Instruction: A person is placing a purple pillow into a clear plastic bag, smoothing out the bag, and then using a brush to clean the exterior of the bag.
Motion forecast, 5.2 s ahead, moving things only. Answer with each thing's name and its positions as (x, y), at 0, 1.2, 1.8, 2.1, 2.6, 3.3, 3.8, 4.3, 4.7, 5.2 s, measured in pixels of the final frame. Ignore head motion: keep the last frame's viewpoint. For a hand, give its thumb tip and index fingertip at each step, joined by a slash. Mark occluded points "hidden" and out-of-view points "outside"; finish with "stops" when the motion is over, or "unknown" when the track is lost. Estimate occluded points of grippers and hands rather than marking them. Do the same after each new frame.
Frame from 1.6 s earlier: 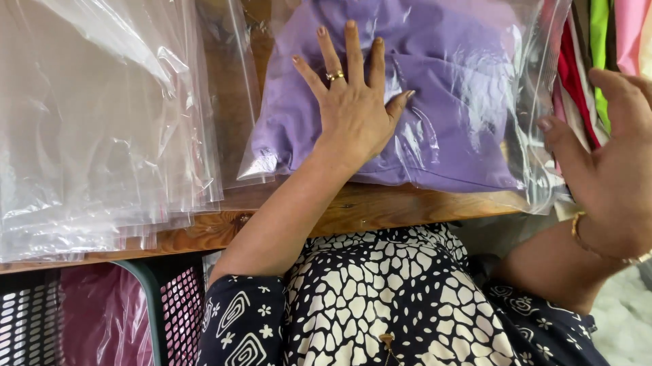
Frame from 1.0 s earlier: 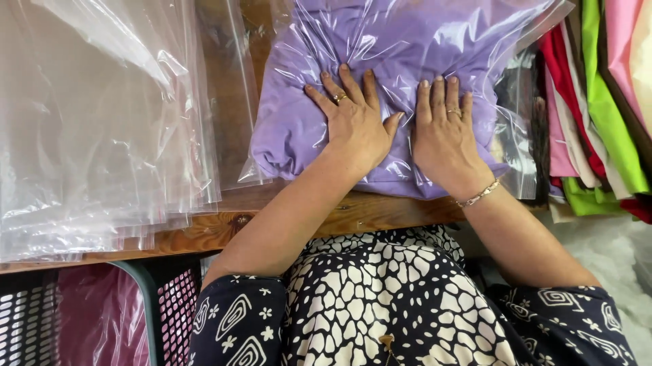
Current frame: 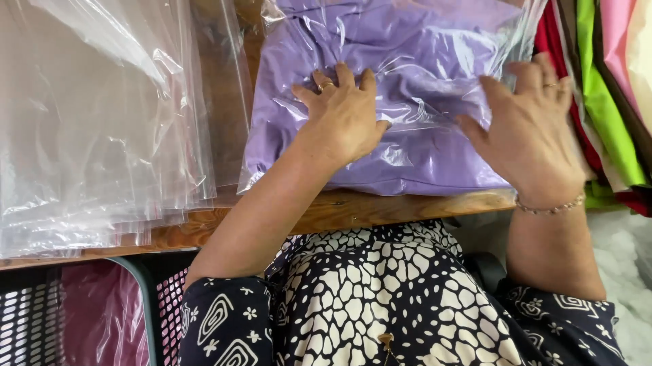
purple pillow: (382, 97) (373, 74) (372, 74) (373, 76) (373, 79) (367, 87) (363, 83) (365, 84) (361, 86) (335, 86)
clear plastic zip bag: (389, 94) (385, 75) (385, 72) (385, 73) (386, 76) (376, 83) (374, 80) (373, 82) (369, 86) (348, 86)
left hand: (389, 117)/(363, 67) (375, 46)/(357, 6) (374, 38)/outside (375, 45)/(356, 1) (374, 46)/(356, 3) (389, 39)/(370, 9) (410, 94)/(398, 47) (359, 81)/(359, 52) (364, 127)/(381, 122) (478, 108)/(426, 67)
right hand: (457, 115)/(475, 75) (381, 64)/(396, 21) (377, 56)/(396, 12) (375, 64)/(396, 19) (374, 64)/(395, 19) (426, 52)/(453, 5) (408, 54)/(434, 17) (458, 56)/(499, 65) (460, 61)/(476, 67) (483, 49)/(479, 42)

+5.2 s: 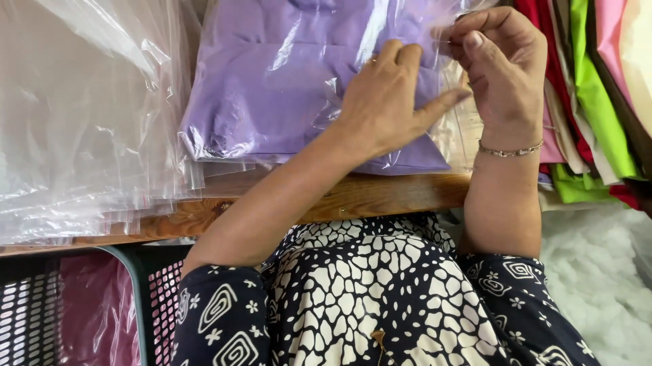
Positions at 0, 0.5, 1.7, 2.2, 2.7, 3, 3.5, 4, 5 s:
purple pillow: (321, 76) (318, 79) (343, 91) (331, 94) (332, 96) (330, 95) (343, 95) stops
clear plastic zip bag: (334, 76) (336, 79) (365, 92) (359, 92) (358, 96) (358, 95) (363, 96) (367, 95) (361, 91)
left hand: (463, 98)/(414, 58) (444, 60)/(442, 47) (416, 32)/outside (396, 50)/outside (399, 59)/outside (396, 55)/(365, 5) (403, 80)/(384, 23) (404, 83)/(384, 27) (401, 64)/(372, 8)
right hand: (466, 37)/(464, 31) (439, 62)/(447, 68) (430, 76)/(456, 82) (408, 57)/(420, 24) (401, 47)/(408, 15) (412, 48)/(421, 16) (459, 52)/(469, 66) (448, 37)/(463, 33) (443, 100)/(451, 68)

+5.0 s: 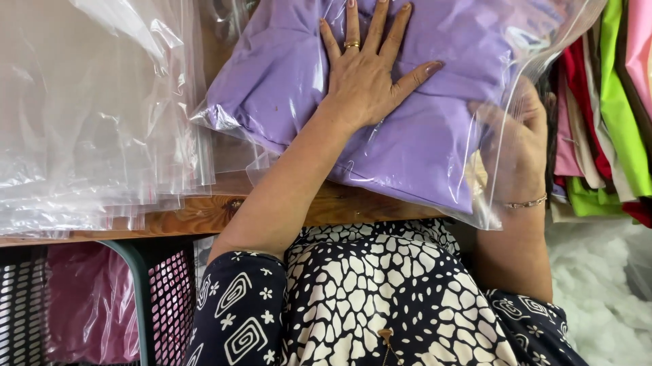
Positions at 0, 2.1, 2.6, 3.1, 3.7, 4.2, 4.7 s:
purple pillow: (372, 89) (352, 82) (356, 78) (357, 82) (371, 95) (364, 104) hidden
clear plastic zip bag: (387, 89) (372, 86) (375, 82) (377, 85) (387, 98) (384, 104) hidden
left hand: (434, 64)/(405, 0) (484, 158)/(489, 80) (488, 162)/(491, 79) (478, 146)/(481, 76) (460, 105)/(435, 33) (384, 113)/(341, 51) unknown
right hand: (478, 107)/(488, 74) (431, 193)/(411, 184) (444, 185)/(417, 180) (478, 190)/(449, 195) (504, 134)/(520, 129) (512, 109)/(529, 100) (423, 86)/(455, 20)

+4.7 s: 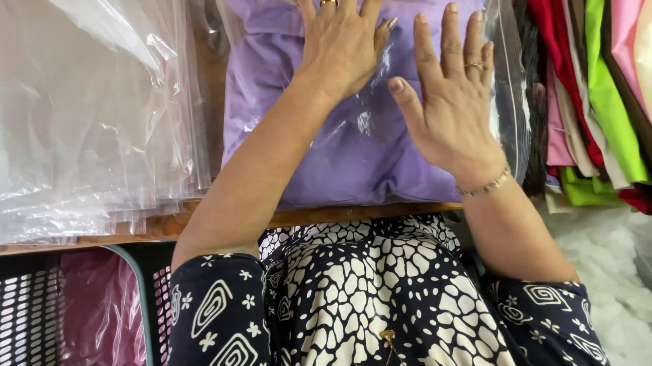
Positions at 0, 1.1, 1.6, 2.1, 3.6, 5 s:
right hand: (398, 81)/(426, 17) (376, 77)/(401, 30) (362, 105)/(369, 38) (380, 53)/(389, 14) (389, 55)/(398, 13) (385, 58)/(402, 13)

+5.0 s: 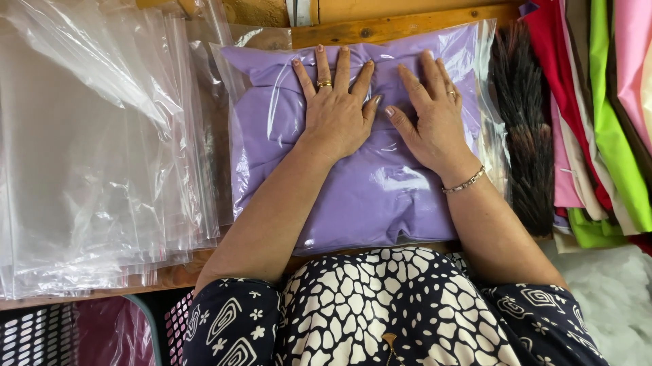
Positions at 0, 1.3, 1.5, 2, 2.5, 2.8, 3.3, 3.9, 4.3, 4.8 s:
left hand: (378, 99)/(371, 62) (380, 100)/(367, 57) (383, 97)/(368, 59) (375, 90)/(370, 42) (380, 99)/(381, 69) (380, 100)/(382, 70) (392, 94)/(394, 54) (386, 105)/(381, 72) (382, 103)/(381, 69) (381, 103)/(376, 49)
right hand: (388, 109)/(402, 65) (387, 107)/(405, 63) (390, 106)/(413, 53) (397, 101)/(403, 72) (397, 102)/(417, 59) (396, 104)/(419, 61) (396, 105)/(408, 75) (401, 105)/(426, 61) (392, 113)/(410, 72) (392, 114)/(410, 73)

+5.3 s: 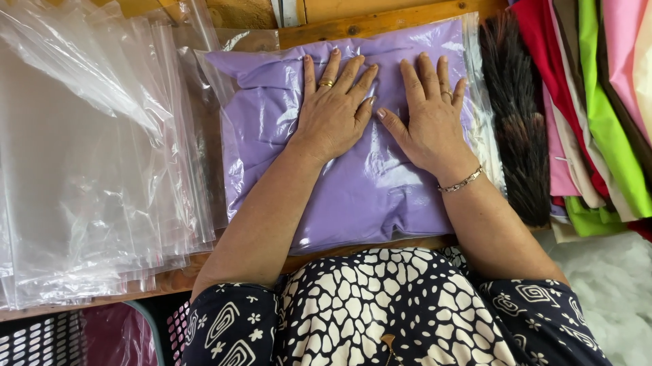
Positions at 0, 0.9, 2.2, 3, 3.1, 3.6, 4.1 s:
left hand: (372, 100)/(375, 66) (373, 100)/(375, 65) (373, 100)/(376, 64) (374, 100)/(375, 64) (373, 101)/(375, 64) (373, 101)/(374, 65) (350, 68)/(353, 48)
right hand: (379, 111)/(403, 63) (379, 111)/(401, 65) (379, 113)/(401, 66) (380, 113)/(400, 67) (379, 113)/(399, 67) (393, 99)/(406, 62) (449, 65)/(484, 44)

